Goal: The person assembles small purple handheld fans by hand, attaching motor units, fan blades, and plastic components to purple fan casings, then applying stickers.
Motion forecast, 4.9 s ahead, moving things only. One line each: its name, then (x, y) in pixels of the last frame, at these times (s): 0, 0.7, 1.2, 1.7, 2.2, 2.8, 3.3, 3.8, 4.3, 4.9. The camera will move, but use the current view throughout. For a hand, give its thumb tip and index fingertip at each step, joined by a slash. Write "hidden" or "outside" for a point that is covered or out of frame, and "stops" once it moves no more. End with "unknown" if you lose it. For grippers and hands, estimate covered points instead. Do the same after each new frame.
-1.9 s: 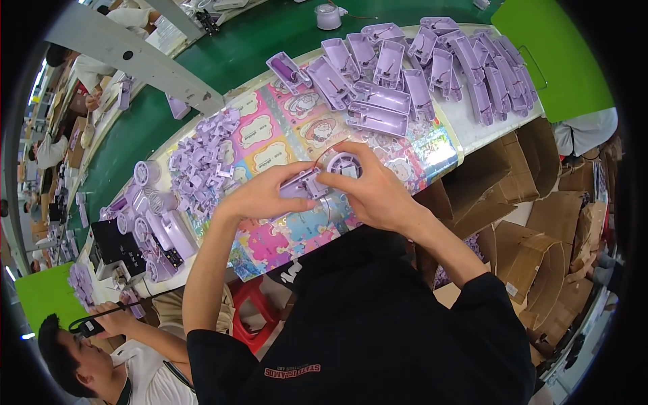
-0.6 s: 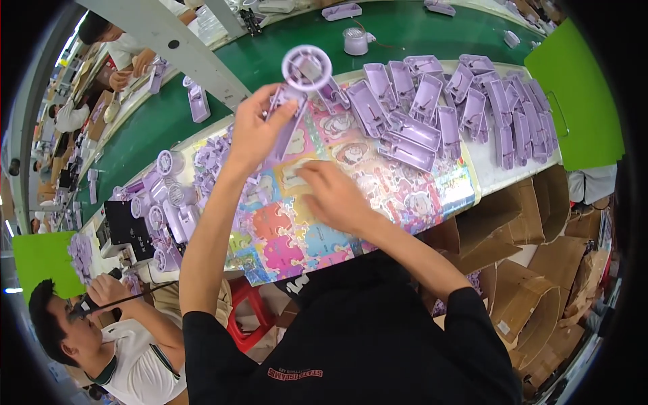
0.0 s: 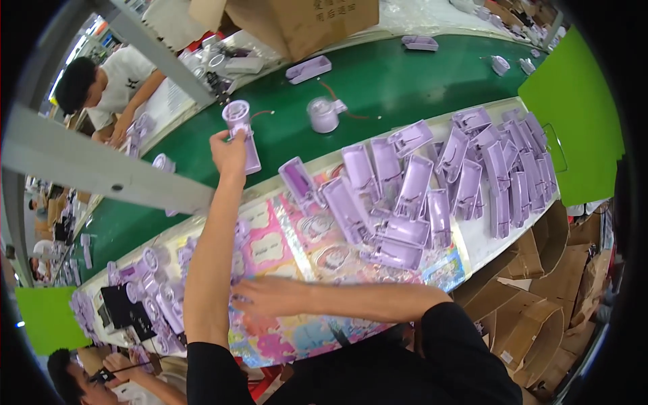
purple fan handle casing: (247, 152) (228, 158) stops
round purple fan motor head: (236, 113) (212, 128) stops
round purple fan motor head: (323, 114) (330, 123) (247, 326) (272, 340) (275, 354) (273, 323) (279, 288) (281, 287) (319, 299) (342, 307)
purple fan handle casing: (309, 69) (309, 69) (309, 69) (309, 69) (309, 69) (309, 69) (309, 69) (282, 86) (272, 272) (299, 309)
small purple plastic clip: hidden hidden (270, 247) (290, 326) (286, 335) (273, 288) (279, 262) (276, 263) (302, 270) (335, 278)
left hand: (240, 128)/(224, 133) (333, 122)/(339, 107) (253, 328)/(236, 298) (276, 323)/(284, 313) (279, 331)/(281, 317) (269, 301)/(266, 292) (260, 109)/(254, 83) (277, 103)/(268, 71) (289, 297)/(251, 257) (321, 336)/(289, 312)
right hand: (255, 307)/(239, 299) (245, 290)/(236, 266) (265, 254)/(256, 235) (303, 338)/(278, 323) (295, 341)/(273, 332) (272, 294)/(269, 284) (277, 257)/(276, 250) (275, 261)/(270, 252) (295, 270)/(293, 265) (349, 313)/(345, 288)

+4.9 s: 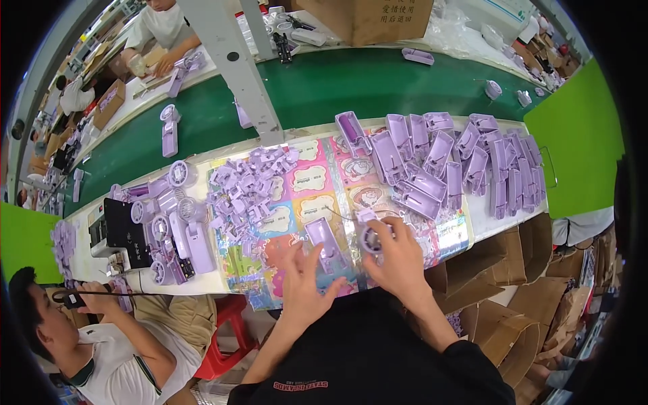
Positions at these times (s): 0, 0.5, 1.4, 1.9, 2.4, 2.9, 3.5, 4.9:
round purple fan motor head: (373, 238) (401, 265) (383, 250) (383, 249) (386, 245) (382, 250) (334, 116) (337, 53)
purple fan handle casing: (325, 244) (337, 260) (346, 259) (345, 255) (346, 250) (338, 259) (309, 151) (343, 69)
purple fan handle casing: (417, 56) (417, 56) (417, 56) (417, 56) (417, 56) (417, 56) (417, 56) (392, 51)
small purple plastic clip: (364, 216) (383, 261) hidden hidden hidden hidden hidden hidden
left hand: (337, 279)/(315, 244) (320, 252)/(339, 238) (348, 274)/(350, 246) (357, 262)/(356, 246) (359, 254)/(359, 240) (349, 262)/(347, 240) (309, 152)/(300, 130) (363, 60)/(363, 42)
right hand: (371, 253)/(373, 225) (397, 276)/(396, 254) (384, 275)/(366, 255) (386, 269)/(366, 256) (386, 265)/(369, 249) (383, 257)/(359, 236) (271, 220)/(266, 212) (267, 232)/(254, 215)

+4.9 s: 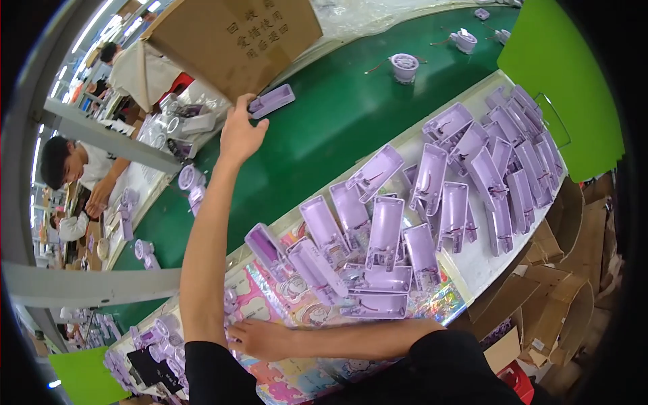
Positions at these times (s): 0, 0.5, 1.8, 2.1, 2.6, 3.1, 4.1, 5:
purple fan handle casing: (271, 101) (277, 132) (330, 247) stops
round purple fan motor head: (404, 68) (404, 68) (384, 76) (387, 81) (240, 198) (260, 393) (287, 401) (279, 383)
small purple plastic clip: hidden hidden hidden hidden hidden (278, 305) (310, 363) (286, 338)
left hand: (261, 119)/(250, 96) (268, 143)/(266, 135) (382, 81)/(391, 50) (395, 95)/(391, 78) (250, 150)/(250, 144) (291, 366)/(264, 366) (306, 370)/(300, 365) (282, 347)/(284, 346)
right hand: (252, 350)/(234, 341) (254, 351)/(235, 342) (249, 355)/(224, 350) (237, 357)/(216, 339) (238, 350)/(230, 341) (277, 311)/(278, 295) (311, 372)/(310, 360) (319, 374)/(318, 352)

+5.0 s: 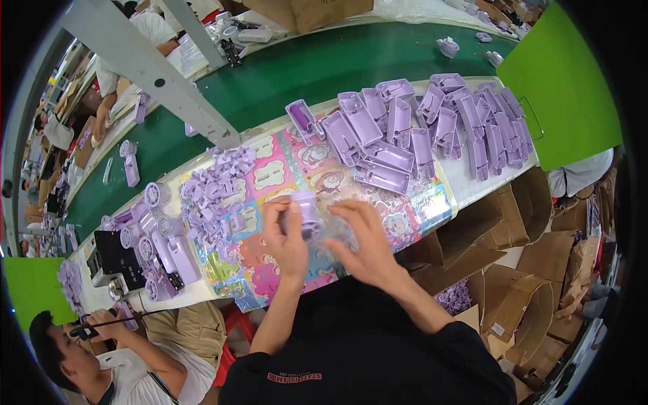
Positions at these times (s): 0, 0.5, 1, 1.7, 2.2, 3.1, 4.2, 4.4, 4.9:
round purple fan motor head: (302, 216) (371, 217) (366, 219) (366, 231) (355, 235) (302, 92) (270, 45) stops
purple fan casing with battery: (304, 119) (309, 120) (308, 192) (307, 235) (313, 230) (278, 132) (268, 66) stops
small purple plastic clip: (302, 196) (374, 200) (365, 209) (338, 227) hidden hidden hidden hidden hidden
left hand: (295, 206)/(296, 208) (294, 136)/(310, 109) (304, 210)/(309, 173) (313, 253)/(317, 222) (330, 242)/(322, 212) (290, 133)/(283, 124) (306, 127)/(302, 115) (311, 131)/(306, 119) (311, 129)/(308, 119)
right hand: (327, 241)/(335, 208) (350, 230)/(365, 202) (345, 235)/(367, 200) (358, 239)/(352, 199) (366, 233)/(340, 204) (259, 220)/(252, 206) (257, 223)/(233, 202) (258, 229)/(237, 198) (264, 232)/(242, 203)

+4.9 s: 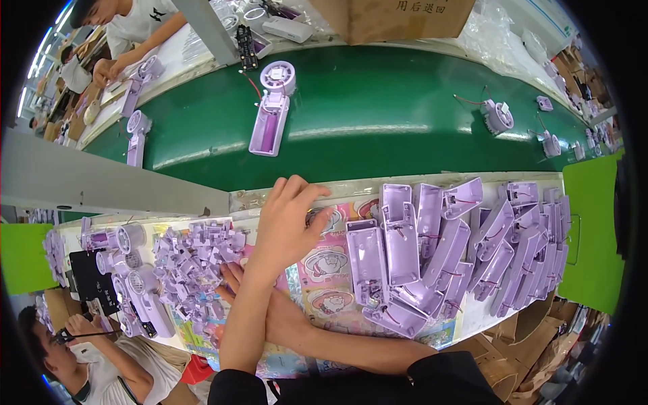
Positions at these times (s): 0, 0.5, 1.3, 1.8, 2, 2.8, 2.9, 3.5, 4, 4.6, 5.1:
left hand: (326, 212)/(325, 195) (325, 209)/(326, 195) (342, 238)/(348, 229) (348, 226)/(353, 216) (350, 227)/(356, 215) (354, 231)/(363, 219) (351, 229)/(361, 218) (347, 231)/(355, 218) (345, 233)/(360, 219) (346, 229)/(358, 217) (347, 228)/(354, 217)

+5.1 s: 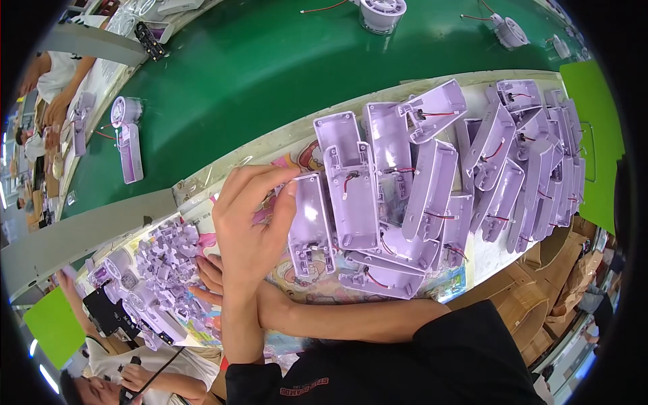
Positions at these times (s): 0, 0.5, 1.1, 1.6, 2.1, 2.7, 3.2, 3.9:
round purple fan motor head: (382, 11) (382, 11) (382, 11) (342, 10) (214, 375) (258, 328) (261, 327) (264, 344)
small purple plastic clip: hidden hidden hidden hidden hidden (269, 257) (268, 289) (266, 316)
left hand: (290, 188)/(292, 172) (287, 188)/(286, 174) (267, 154)/(264, 143) (367, 21)/outside (245, 357)/(180, 327) (269, 323)/(254, 310) (268, 322)/(254, 305) (261, 323)/(249, 304)
right hand: (227, 302)/(206, 281) (228, 301)/(208, 282) (223, 288)/(202, 272) (215, 303)/(200, 292) (222, 268)/(201, 256) (265, 266)/(262, 251) (266, 300)/(269, 283) (265, 324)/(260, 306)

